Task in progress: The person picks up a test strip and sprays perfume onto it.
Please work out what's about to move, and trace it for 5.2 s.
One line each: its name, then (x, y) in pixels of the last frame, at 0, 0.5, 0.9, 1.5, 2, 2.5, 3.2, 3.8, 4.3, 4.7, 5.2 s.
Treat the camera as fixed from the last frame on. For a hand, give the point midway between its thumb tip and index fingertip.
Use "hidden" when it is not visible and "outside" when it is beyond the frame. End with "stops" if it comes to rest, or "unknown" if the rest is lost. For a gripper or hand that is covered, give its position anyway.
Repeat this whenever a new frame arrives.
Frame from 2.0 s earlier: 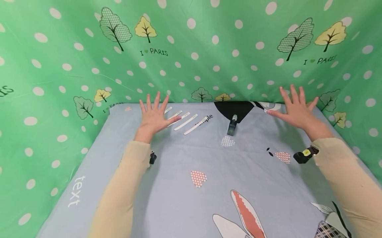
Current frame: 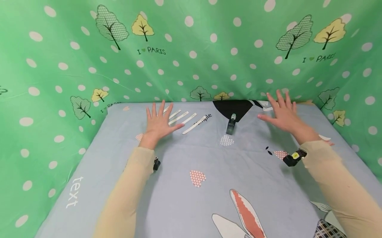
left hand: (175, 114) (177, 118) (180, 120) (184, 122) (187, 122) (187, 123) (183, 129) (182, 133) stops
right hand: (262, 104) (255, 109) (248, 112) (239, 113) (237, 115) (235, 117) (231, 119) (232, 117) (231, 119) stops

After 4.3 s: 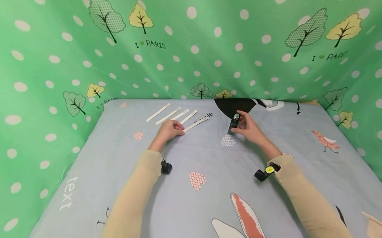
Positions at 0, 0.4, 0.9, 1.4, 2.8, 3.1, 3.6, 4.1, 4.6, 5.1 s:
white paper test strip: (196, 124) (195, 122) (194, 120) (194, 116) (198, 115) (201, 115) (207, 114) (212, 115) stops
left hand: (181, 132) (180, 132) (180, 130) (180, 127) (182, 127) (184, 127) (190, 127) (194, 127) stops

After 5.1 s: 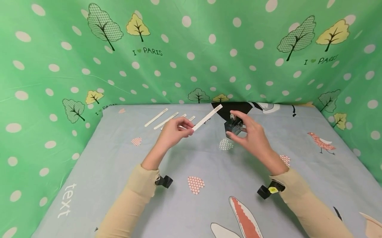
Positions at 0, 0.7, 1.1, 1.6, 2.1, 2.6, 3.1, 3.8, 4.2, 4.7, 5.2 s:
dark glass perfume bottle: (233, 126) (236, 128) (238, 129) (240, 130) (242, 130) (242, 131) stops
white paper test strip: (207, 118) (202, 117) (197, 118) (187, 121) (174, 121) (163, 120) (158, 120) (145, 121) (140, 121) stops
left hand: (191, 130) (185, 129) (180, 128) (169, 127) (155, 127) (144, 128) (138, 128) (126, 130) (120, 131) (117, 131) (114, 131)
right hand: (228, 123) (232, 124) (233, 126) (236, 127) (238, 127) stops

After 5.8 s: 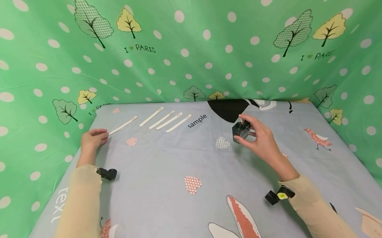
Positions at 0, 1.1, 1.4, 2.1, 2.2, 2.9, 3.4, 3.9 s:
left hand: (103, 133) (121, 127) (129, 124) (137, 125) stops

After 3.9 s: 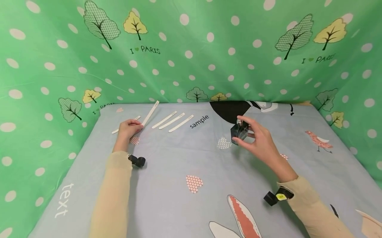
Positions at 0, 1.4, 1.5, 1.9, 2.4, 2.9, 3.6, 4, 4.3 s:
dark glass perfume bottle: (239, 132) (238, 132) (238, 132) (238, 132) (237, 132) (235, 130) (233, 129) stops
white paper test strip: (150, 114) (158, 111) (158, 111) (164, 112) (170, 113) (174, 113) (178, 115) (181, 116) (182, 117)
left hand: (138, 126) (144, 124) (145, 123) (150, 123) (155, 123) (159, 123) (163, 124) (165, 125) (167, 126)
right hand: (235, 129) (234, 129) (234, 129) (234, 129) (233, 128) (230, 126) (228, 126) stops

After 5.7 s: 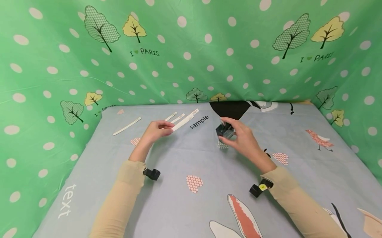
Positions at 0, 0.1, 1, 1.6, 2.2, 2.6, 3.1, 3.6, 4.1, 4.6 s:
white paper test strip: (185, 120) (186, 120) (185, 120) (179, 119) (173, 120) (167, 119) (158, 119) (147, 120) (138, 123) (133, 128)
left hand: (170, 129) (171, 129) (170, 129) (164, 129) (157, 130) (152, 130) (143, 129) (132, 130) (123, 133) (119, 137)

